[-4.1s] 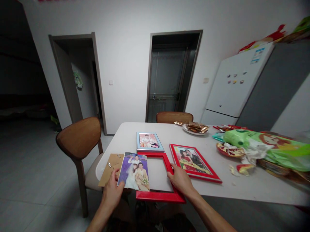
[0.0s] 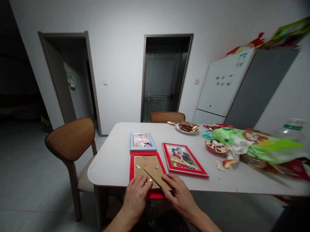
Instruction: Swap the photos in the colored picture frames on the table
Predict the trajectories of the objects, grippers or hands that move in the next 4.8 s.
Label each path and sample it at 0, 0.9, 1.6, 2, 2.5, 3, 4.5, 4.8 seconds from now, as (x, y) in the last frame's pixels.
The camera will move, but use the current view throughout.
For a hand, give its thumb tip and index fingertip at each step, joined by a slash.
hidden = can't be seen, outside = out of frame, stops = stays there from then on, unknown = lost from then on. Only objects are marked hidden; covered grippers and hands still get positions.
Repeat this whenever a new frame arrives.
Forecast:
red picture frame: (148, 172) (148, 173) (148, 173) (147, 172) (147, 172) (146, 173) (146, 167) (152, 154)
brown backing board of the red frame: (149, 171) (146, 172) (145, 171) (145, 171) (143, 171) (141, 171) (149, 165) hidden
left hand: (147, 189)/(153, 181) (146, 198)/(146, 182) (146, 199)/(145, 188) (145, 199)/(144, 182) (145, 200)/(144, 180) (146, 201)/(144, 180) (146, 186)/(154, 173) (144, 158)/(140, 147)
right hand: (164, 188)/(161, 177) (155, 168)/(156, 168) (152, 182)/(149, 179) (149, 198)/(147, 193) (141, 170)/(137, 169) (140, 171)/(137, 170) (165, 161)/(162, 161) (154, 166)/(147, 165)

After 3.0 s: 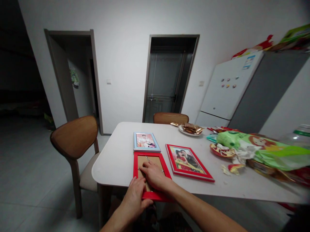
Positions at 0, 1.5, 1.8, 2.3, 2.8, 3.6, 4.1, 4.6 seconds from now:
red picture frame: (151, 174) (152, 168) (159, 156) (191, 156) (187, 157) stops
purple wedding photo with cream backing paper: hidden hidden (160, 156) (190, 155) (186, 157) stops
light blue picture frame: (146, 141) (146, 141) (146, 141) (146, 141) (146, 141) (143, 152) (134, 147) (144, 165)
brown backing board of the blue frame: hidden hidden hidden hidden hidden hidden (134, 149) (144, 164)
pink portrait photo with backing papers: (146, 140) (146, 140) (146, 140) (146, 140) (146, 140) (143, 152) hidden hidden
left hand: (151, 202)/(149, 181) (152, 187)/(159, 175) (151, 159)/(146, 148) (176, 163)/(174, 158) (166, 165)/(161, 157) (145, 164)/(148, 158) (126, 153)/(126, 146) (131, 173)/(124, 161)
right hand: (144, 172)/(142, 170) (170, 163)/(167, 162) (159, 167)/(152, 166) (199, 155)/(196, 155) (187, 151)/(186, 148) (152, 164)/(152, 157) (141, 157)/(139, 158) (159, 166)/(159, 158)

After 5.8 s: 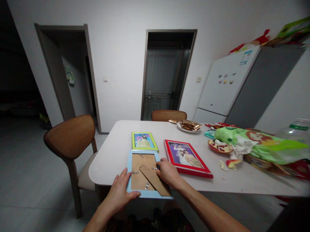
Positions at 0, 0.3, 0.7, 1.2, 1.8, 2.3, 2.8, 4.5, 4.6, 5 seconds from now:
light blue picture frame: (147, 173) (147, 173) (147, 173) (146, 173) (146, 173) (146, 173) (149, 175) hidden (150, 166) (148, 173)
brown backing board of the blue frame: (147, 171) (146, 172) (146, 172) (144, 171) (144, 172) (144, 172) (143, 166) (101, 168) stops
pink portrait photo with backing papers: hidden hidden hidden hidden hidden hidden hidden (148, 168) (148, 163) (127, 164)
left hand: (136, 194)/(131, 173) (138, 191)/(133, 169) (138, 187)/(132, 168) (138, 189)/(132, 168) (138, 188)/(131, 168) (138, 188)/(132, 168) (135, 175)/(132, 164) (155, 187)/(148, 166) (160, 185)/(151, 160) (115, 166)/(113, 158)

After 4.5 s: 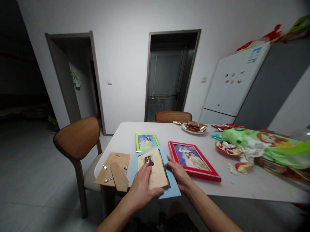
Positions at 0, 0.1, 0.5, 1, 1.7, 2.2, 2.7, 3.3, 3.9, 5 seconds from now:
light blue picture frame: hidden (154, 167) (153, 174) (153, 176) (157, 170) (157, 170) (157, 170) (153, 176) stops
brown backing board of the blue frame: (114, 169) (114, 169) (114, 169) (114, 169) (114, 169) (114, 169) (114, 169) (114, 169) (114, 169) (121, 162)
pink portrait photo with backing papers: (152, 169) (152, 164) (131, 165) (133, 173) (140, 159) (144, 170) (152, 168) (155, 169) (151, 174) (154, 172)
left hand: (160, 189)/(152, 167) (165, 186)/(155, 161) (120, 167)/(118, 159) (122, 177)/(118, 171) (129, 172)/(123, 163) (137, 175)/(138, 169) (143, 176)/(146, 175) (149, 200)/(145, 177) (152, 206)/(149, 185) (117, 180)/(117, 166)

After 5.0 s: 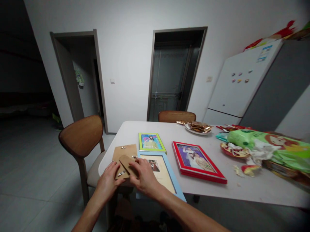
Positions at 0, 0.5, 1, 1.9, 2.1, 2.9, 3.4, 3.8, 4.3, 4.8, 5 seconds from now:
brown backing board of the blue frame: (125, 161) (158, 175) (158, 174) (156, 173) (156, 174) (157, 174) (157, 175) (158, 174) (153, 173) (151, 175) (151, 174)
left hand: (121, 179)/(121, 165) (154, 196)/(152, 180) (153, 191)/(152, 182) (152, 204)/(151, 190) (153, 204)/(151, 190) (153, 203)/(151, 189) (152, 203)/(151, 190) (151, 201)/(151, 189) (152, 204)/(150, 186) stops
right hand: (133, 177)/(129, 165) (171, 190)/(165, 179) (170, 191)/(163, 179) (168, 174)/(165, 169) (166, 171)/(166, 172) (165, 167)/(165, 170) (163, 179)/(160, 174) (157, 195)/(153, 193) (144, 176)/(143, 176) (148, 163)/(147, 162) (149, 158)/(148, 160)

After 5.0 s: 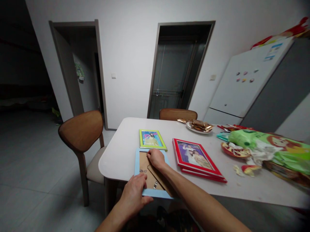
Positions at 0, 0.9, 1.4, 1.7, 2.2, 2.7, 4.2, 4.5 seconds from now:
light blue picture frame: (154, 171) (154, 172) (164, 150) (196, 146) (199, 151) (198, 154) stops
pink portrait photo with backing papers: hidden hidden (166, 149) (195, 144) (198, 151) (198, 154) stops
lime green picture frame: (152, 140) (152, 140) (152, 140) (152, 140) (152, 140) (152, 138) (151, 162) (151, 164)
left hand: (151, 202)/(150, 182) (156, 206)/(159, 187) (161, 154)/(156, 147) (179, 154)/(172, 145) (182, 161)/(183, 155) (160, 153)/(156, 144) (142, 178)/(137, 165) (142, 183)/(136, 169)
right hand: (149, 154)/(148, 156) (154, 148)/(152, 150) (167, 158)/(162, 158) (201, 145)/(197, 146) (208, 151)/(204, 148) (170, 151)/(166, 146) (156, 173)/(149, 165) (160, 179)/(150, 171)

